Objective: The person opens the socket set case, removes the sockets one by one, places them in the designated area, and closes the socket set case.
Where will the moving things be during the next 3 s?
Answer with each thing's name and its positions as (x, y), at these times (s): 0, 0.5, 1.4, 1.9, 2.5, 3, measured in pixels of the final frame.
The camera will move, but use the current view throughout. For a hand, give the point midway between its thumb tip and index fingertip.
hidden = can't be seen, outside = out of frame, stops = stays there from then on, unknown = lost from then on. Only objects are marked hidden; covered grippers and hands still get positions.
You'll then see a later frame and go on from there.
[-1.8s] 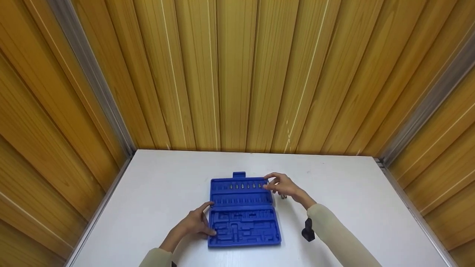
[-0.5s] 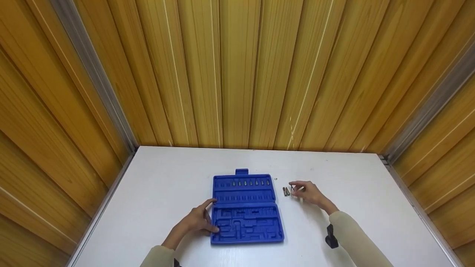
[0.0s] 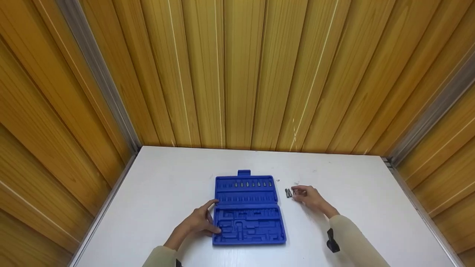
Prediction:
right hand: (297, 196) (296, 195) (298, 190) (286, 186) (251, 188) (241, 184)

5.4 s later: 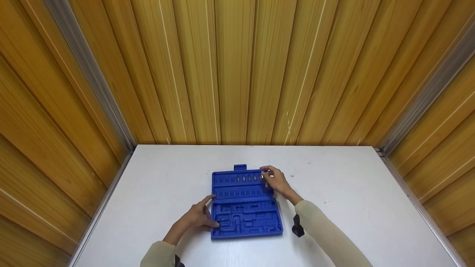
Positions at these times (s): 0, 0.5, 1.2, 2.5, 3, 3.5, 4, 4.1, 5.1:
small metal bit socket: (262, 173) (274, 173) (285, 172) (292, 184) (292, 185) hidden hidden hidden (292, 185)
right hand: (265, 173) (278, 171) (288, 175) (295, 187) (295, 187) (289, 181) (264, 178) (257, 177) (242, 179)

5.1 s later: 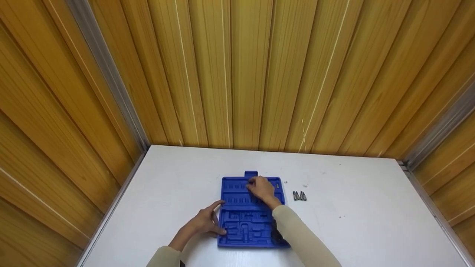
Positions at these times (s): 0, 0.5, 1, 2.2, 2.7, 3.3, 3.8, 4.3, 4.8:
small metal bit socket: (248, 185) (248, 182) (249, 180) (293, 190) (302, 187) (310, 189) (309, 194) stops
right hand: (252, 186) (252, 185) (252, 183) (295, 189) (303, 189) (311, 191) (313, 198) stops

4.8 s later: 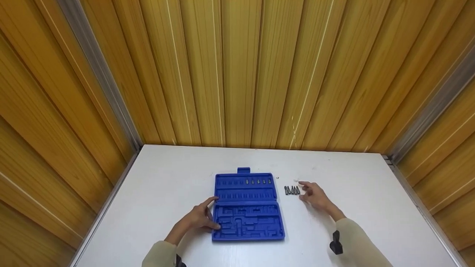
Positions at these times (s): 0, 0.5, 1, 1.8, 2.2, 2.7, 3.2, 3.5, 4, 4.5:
small metal bit socket: (247, 182) (247, 182) (247, 182) (248, 180) (248, 180) (248, 180) (248, 176) (247, 178) (251, 179) (258, 179)
right hand: (304, 192) (287, 184) (262, 181) (252, 178) (252, 180) (251, 182) (251, 181) (250, 184) (253, 184) (260, 182)

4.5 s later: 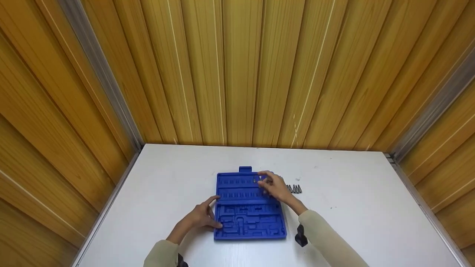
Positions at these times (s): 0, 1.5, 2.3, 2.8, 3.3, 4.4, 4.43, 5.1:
small metal bit socket: (260, 178) (298, 187) (304, 191) (303, 190) (304, 190) hidden hidden (304, 191)
right hand: (262, 181) (301, 190) (308, 194) (306, 192) (306, 193) (283, 182) (281, 182) (259, 181)

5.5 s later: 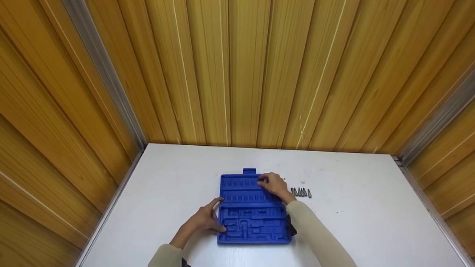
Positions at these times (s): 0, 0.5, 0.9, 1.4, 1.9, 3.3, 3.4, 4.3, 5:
small metal bit socket: (259, 181) (259, 180) (259, 181) (262, 178) (270, 177) (312, 184) (313, 184) (313, 193) (313, 194)
right hand: (262, 183) (263, 183) (263, 185) (265, 181) (272, 178) (314, 186) (316, 187) (317, 195) (317, 192)

